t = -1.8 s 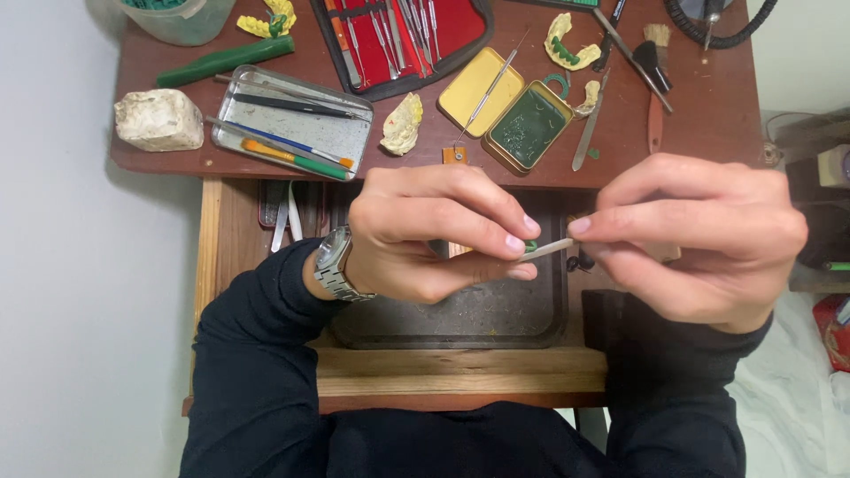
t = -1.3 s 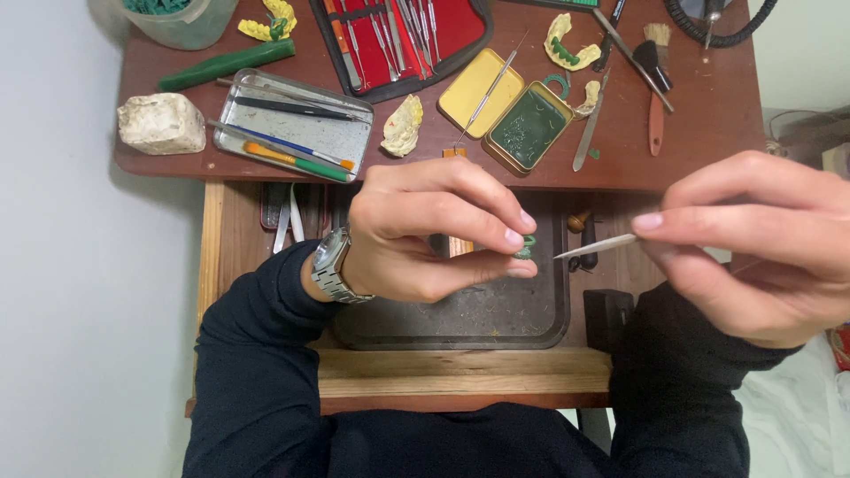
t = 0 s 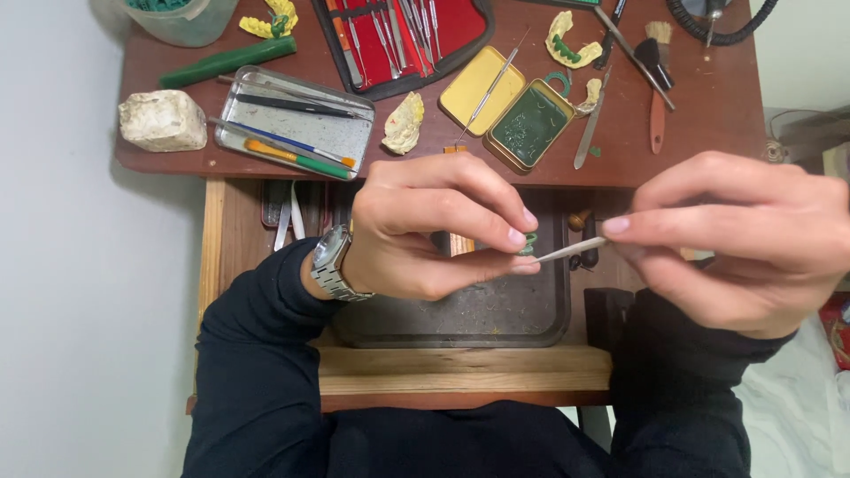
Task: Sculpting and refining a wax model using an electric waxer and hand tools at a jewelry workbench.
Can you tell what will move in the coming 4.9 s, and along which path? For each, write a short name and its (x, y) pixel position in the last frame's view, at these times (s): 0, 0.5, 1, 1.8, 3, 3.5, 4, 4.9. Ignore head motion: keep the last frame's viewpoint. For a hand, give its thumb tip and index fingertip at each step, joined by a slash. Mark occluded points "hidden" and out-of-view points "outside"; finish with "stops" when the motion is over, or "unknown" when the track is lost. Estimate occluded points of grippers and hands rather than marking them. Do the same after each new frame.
pointed metal needle file: (582, 247) (577, 239) (558, 243) (585, 237) (605, 243) (574, 240) (571, 241) (605, 243)
left hand: (529, 258)/(518, 243) (532, 268)/(517, 247) (532, 265)/(519, 244) (531, 260)/(515, 246) (532, 265)/(511, 250) (533, 271)/(514, 257) (533, 269)/(516, 253) (529, 278)/(514, 259)
right hand: (631, 248)/(616, 222) (626, 238)/(617, 214) (607, 251)/(593, 227) (633, 235)/(623, 210) (650, 240)/(642, 215) (623, 241)/(611, 219) (615, 244)/(604, 224) (651, 242)/(640, 217)

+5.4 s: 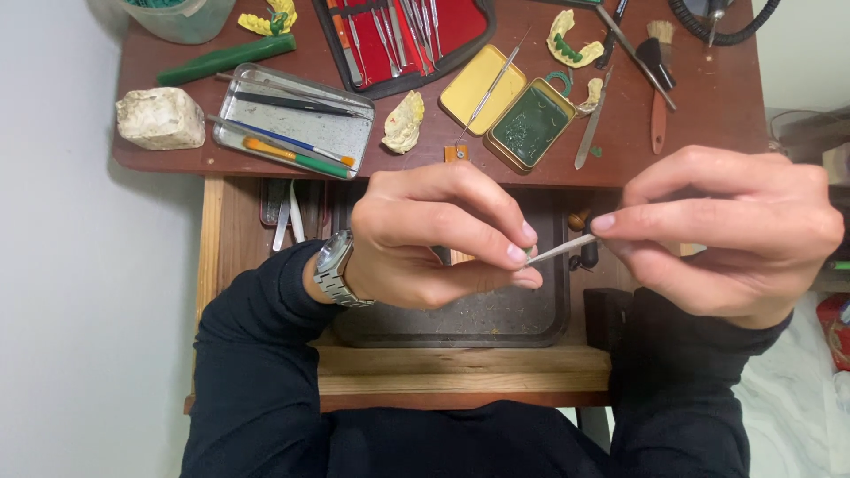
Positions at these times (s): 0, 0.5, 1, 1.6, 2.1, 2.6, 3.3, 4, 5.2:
pointed metal needle file: (570, 246) (573, 246) (588, 241) (563, 245) (598, 257) (589, 239) (587, 254) (575, 232) (607, 242)
left hand: (531, 280)/(515, 261) (535, 276)/(515, 257) (528, 276)/(511, 247) (531, 272)/(522, 248) (534, 267)/(523, 242) (533, 271)/(519, 243) (532, 261)/(526, 237) (527, 267)/(521, 237) (527, 272)/(523, 243)
right hand: (623, 239)/(609, 220) (621, 250)/(608, 228) (631, 238)/(625, 214) (614, 246)/(600, 221) (638, 251)/(628, 225) (634, 236)/(620, 215) (628, 255)/(617, 223) (621, 238)/(611, 208) (648, 242)/(648, 220)

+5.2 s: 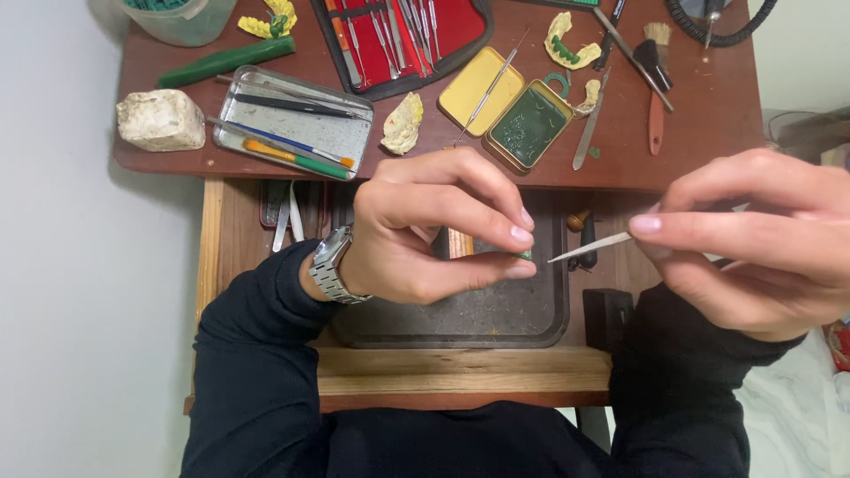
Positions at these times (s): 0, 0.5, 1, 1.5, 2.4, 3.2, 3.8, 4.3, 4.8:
small green wax model: (526, 254) (525, 253) (524, 248) (523, 242) (526, 249) (515, 217) (510, 227) (508, 229) (516, 231)
pointed metal needle file: (604, 243) (570, 247) (553, 242) (598, 237) (555, 246) (580, 216) (563, 217) (560, 219) (537, 230)
left hand: (525, 273)/(520, 244) (526, 270)/(522, 246) (525, 266)/(522, 241) (519, 264)/(507, 242) (522, 272)/(515, 246) (517, 247)/(498, 230) (516, 259)/(489, 236) (515, 257)/(477, 232) (524, 257)/(482, 238)
right hand: (645, 243)/(645, 221) (609, 245)/(602, 230) (596, 248)/(588, 227) (644, 238)/(634, 211) (603, 250)/(591, 227) (618, 213)/(619, 183) (609, 224)/(604, 192) (612, 230)/(603, 200) (596, 236)/(582, 210)

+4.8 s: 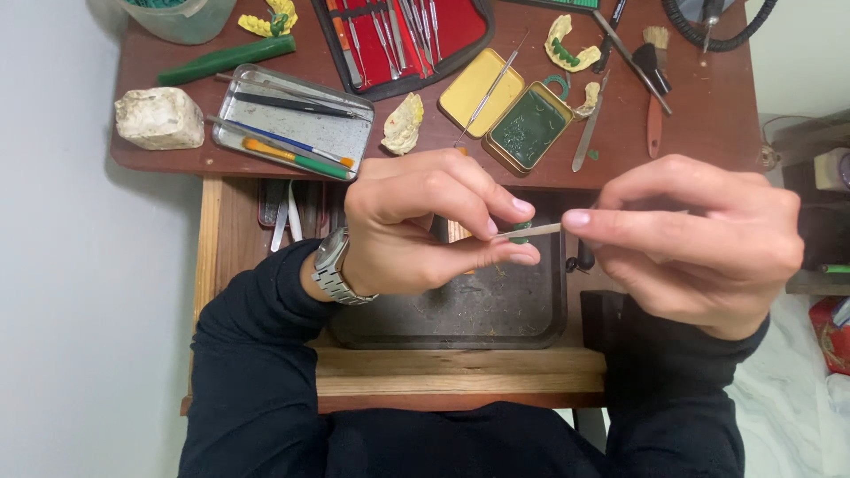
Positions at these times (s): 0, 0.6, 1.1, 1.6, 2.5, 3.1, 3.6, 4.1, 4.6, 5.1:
pointed metal needle file: (539, 231) (519, 227) (569, 221) (552, 224) (574, 237) (567, 234) (564, 234) (585, 223) (549, 230) (551, 228)
left hand: (527, 259)/(486, 239) (525, 246)/(464, 192) (506, 263)/(450, 193) (514, 261)/(462, 202) (531, 268)/(483, 227) (530, 269)/(481, 233) (531, 255)/(491, 235) (516, 272)/(466, 218) (520, 269)/(468, 220) (526, 259)/(479, 227)
right hand: (597, 237)/(585, 212) (578, 239)/(565, 215) (620, 229)/(613, 198) (603, 233)/(588, 207) (611, 240)/(613, 221) (613, 236)/(602, 213) (613, 248)/(598, 220) (625, 221)/(630, 204) (595, 234)/(594, 220) (597, 227)/(592, 216)

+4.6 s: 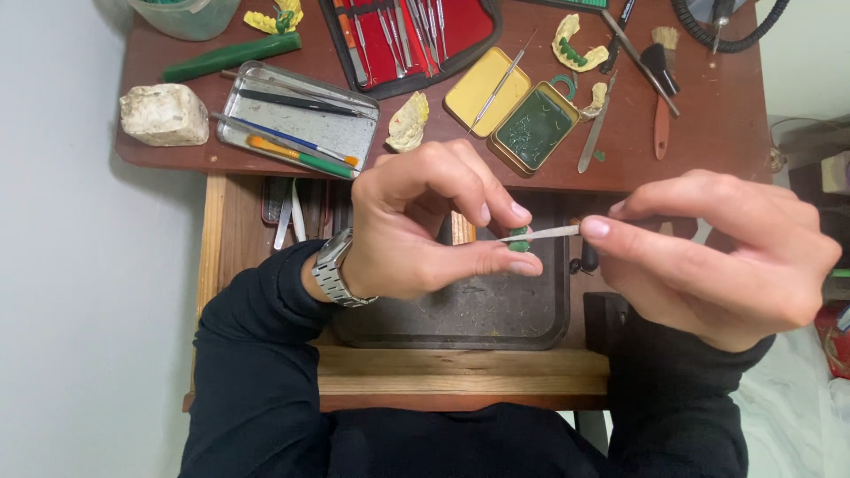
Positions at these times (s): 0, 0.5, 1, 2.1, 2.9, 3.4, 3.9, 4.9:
pointed metal needle file: (555, 232) (558, 231) (592, 226) (538, 231) (527, 228) (593, 222) (596, 221) (562, 241)
left hand: (526, 273)/(475, 223) (532, 263)/(486, 229) (529, 266)/(480, 225) (533, 263)/(483, 226) (530, 263)/(472, 180) (542, 257)/(509, 232) (527, 256)/(509, 214) (532, 264)/(502, 238)
right hand: (602, 238)/(602, 224) (605, 230)/(599, 220) (627, 225)/(633, 213) (579, 241)/(580, 222) (571, 244)/(577, 218) (623, 224)/(635, 207) (630, 221)/(642, 202) (599, 249)/(601, 225)

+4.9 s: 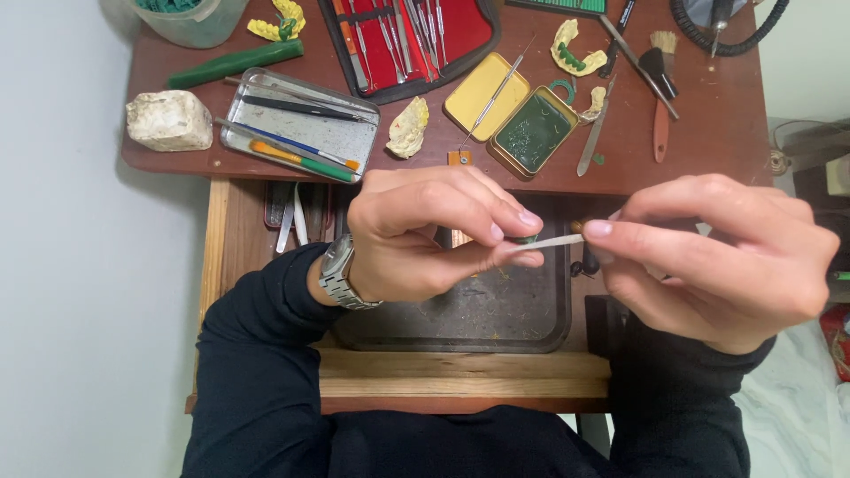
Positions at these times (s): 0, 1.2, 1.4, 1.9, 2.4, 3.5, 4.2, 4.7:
pointed metal needle file: (559, 242) (564, 238) (547, 236) (606, 227) (570, 237) (611, 228) (592, 239) (589, 226)
left hand: (528, 264)/(498, 238) (534, 253)/(485, 191) (533, 252)/(493, 186) (530, 249)/(500, 192) (525, 240)/(515, 173) (519, 265)/(519, 234) (520, 264)/(500, 244) (518, 269)/(500, 242)
right hand: (596, 249)/(597, 225) (604, 252)/(601, 222) (591, 251)/(593, 221) (636, 230)/(646, 208) (608, 253)/(610, 224) (644, 226)/(656, 204) (629, 241)/(634, 219) (622, 227)/(630, 205)

